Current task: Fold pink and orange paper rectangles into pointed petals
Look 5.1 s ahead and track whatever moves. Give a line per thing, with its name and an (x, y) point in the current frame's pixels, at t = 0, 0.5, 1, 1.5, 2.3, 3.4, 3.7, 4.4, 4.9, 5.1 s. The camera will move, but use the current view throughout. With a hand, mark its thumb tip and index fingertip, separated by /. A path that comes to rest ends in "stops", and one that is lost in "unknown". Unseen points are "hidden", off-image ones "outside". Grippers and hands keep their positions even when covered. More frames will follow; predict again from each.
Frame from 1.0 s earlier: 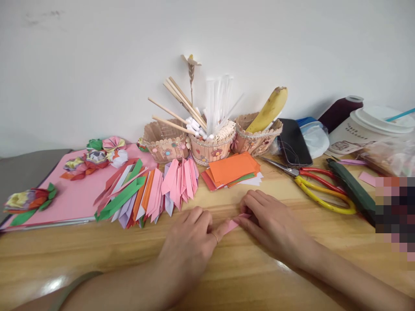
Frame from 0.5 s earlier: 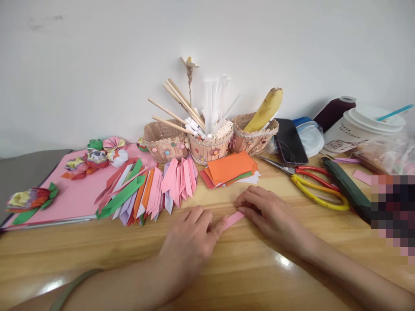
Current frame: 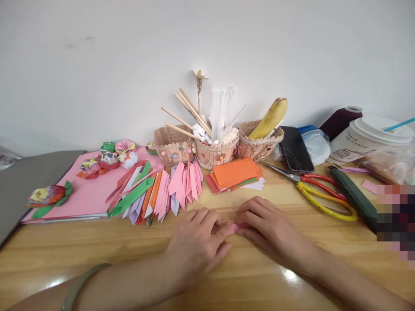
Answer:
pink folded paper petal: (232, 229) (234, 239) (233, 225) (181, 184) stops
orange paper rectangle: (237, 172) (237, 172) (237, 172) (237, 172) (236, 175) (240, 226) (240, 227) (236, 223) stops
left hand: (230, 237)/(234, 225) (228, 236)/(224, 244) (220, 232)/(225, 230) (211, 216)/(202, 210) (220, 188)/(227, 185) (229, 235)/(230, 242) (228, 241)/(231, 254) (218, 225)/(221, 228) (216, 223)/(219, 228) (215, 221)/(219, 227)
right hand: (238, 228)/(237, 229) (239, 236)/(244, 245) (258, 221)/(249, 229) (252, 215)/(244, 218) (246, 218)/(239, 223) (256, 228)/(257, 237) (256, 226)/(263, 235) (251, 213)/(258, 225) stops

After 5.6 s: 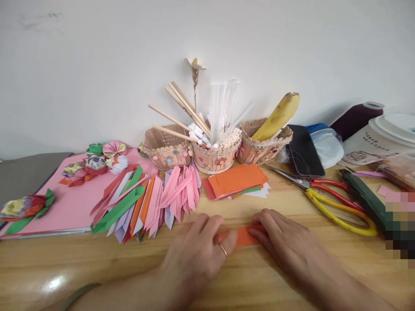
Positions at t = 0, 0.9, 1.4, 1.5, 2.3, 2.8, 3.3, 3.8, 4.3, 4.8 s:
orange paper rectangle: (239, 237) (235, 236) (233, 231) (233, 230) (236, 233) (236, 233) (232, 233) (231, 233) (233, 232) (245, 224)
left hand: (221, 238)/(230, 234) (231, 278)/(240, 257) (231, 272)/(244, 252) (229, 273)/(241, 250) (224, 284)/(233, 254) (223, 284)/(226, 255) (217, 285)/(222, 254) (222, 279)/(219, 256) (223, 282)/(219, 257) (225, 273)/(240, 251)
right hand: (254, 229)/(259, 238) (254, 280)/(239, 237) (254, 300)/(237, 234) (255, 298)/(237, 231) outside/(228, 240) (284, 303)/(255, 228) outside/(239, 239) (282, 282)/(256, 234) (267, 237)/(254, 211) (269, 240)/(268, 249)

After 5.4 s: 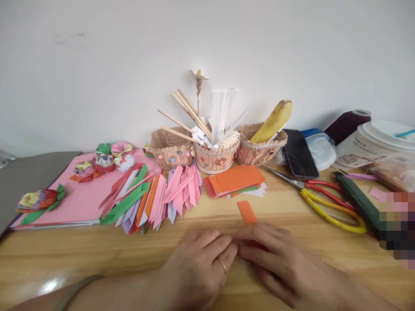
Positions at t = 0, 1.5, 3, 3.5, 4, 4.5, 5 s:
orange paper rectangle: (252, 227) (246, 217) (246, 219) (246, 219) (246, 234) (251, 250) (257, 265)
left hand: (233, 262)/(240, 246) (228, 251)/(235, 235) (232, 261)/(242, 241) (230, 255)/(237, 239) (224, 243)/(230, 228) (223, 244)/(233, 227) (228, 253)/(243, 232)
right hand: (258, 261)/(233, 258) (254, 230)/(246, 233) (249, 232)/(255, 247) (251, 235)/(244, 240) (245, 251)/(234, 245) (257, 226)/(248, 231) (252, 227)/(253, 234)

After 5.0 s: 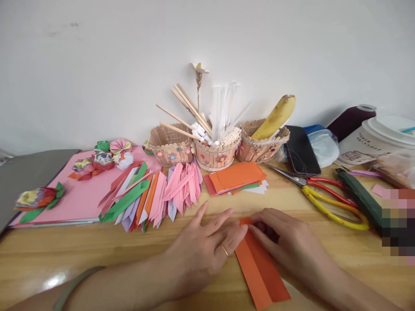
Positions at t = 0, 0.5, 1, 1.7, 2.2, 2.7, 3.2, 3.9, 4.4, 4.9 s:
orange paper rectangle: (259, 263) (255, 255) (256, 256) (256, 257) (256, 256) (255, 255) stops
left hand: (229, 251)/(244, 229) (226, 241)/(237, 225) (223, 240)/(238, 224) (225, 241)/(239, 223) (227, 241)/(239, 224) (225, 239)/(237, 223) stops
right hand: (253, 224)/(254, 231) (254, 221)/(244, 223) (253, 230)/(242, 227) (255, 233)/(240, 227) (256, 235)/(242, 229) (251, 236)/(240, 230) (254, 236)/(239, 225) (252, 235)/(239, 223) (254, 235)/(242, 225) unknown

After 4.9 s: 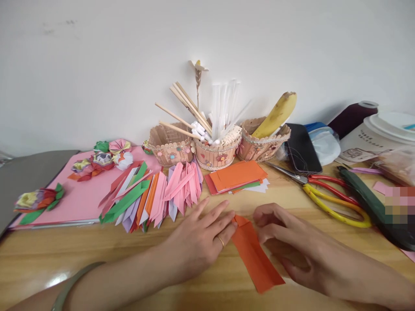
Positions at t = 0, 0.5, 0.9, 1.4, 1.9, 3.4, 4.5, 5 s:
orange paper rectangle: (255, 254) (249, 227) (249, 226) (247, 222) (244, 221) (244, 221) (253, 257) (252, 262)
left hand: (224, 240)/(237, 225) (230, 249)/(244, 236) (232, 253)/(238, 245) (233, 254)/(239, 249) (235, 257)/(235, 254) (236, 258)/(239, 250) (231, 242)/(236, 234) (230, 241)/(235, 235)

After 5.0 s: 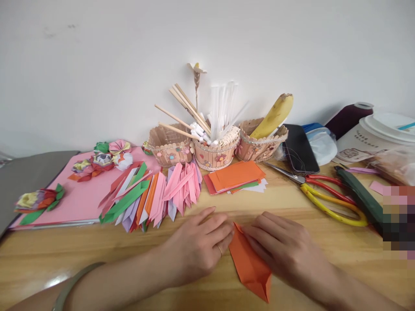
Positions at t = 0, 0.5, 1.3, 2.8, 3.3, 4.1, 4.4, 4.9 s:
orange paper rectangle: (250, 260) (250, 261) (250, 262) (235, 225) stops
left hand: (229, 240)/(234, 234) (229, 242)/(234, 234) (231, 246)/(238, 237) (223, 235)/(222, 236) (222, 232)/(220, 237) (227, 232)/(223, 237) (228, 230)/(222, 236) (223, 227)/(219, 233)
right hand: (249, 235)/(243, 236) (253, 243)/(245, 242) (248, 241)/(234, 232) (260, 232)/(248, 215) (256, 231)/(253, 235) (254, 233)/(255, 243) (254, 233)/(254, 240) (250, 226)/(256, 236)

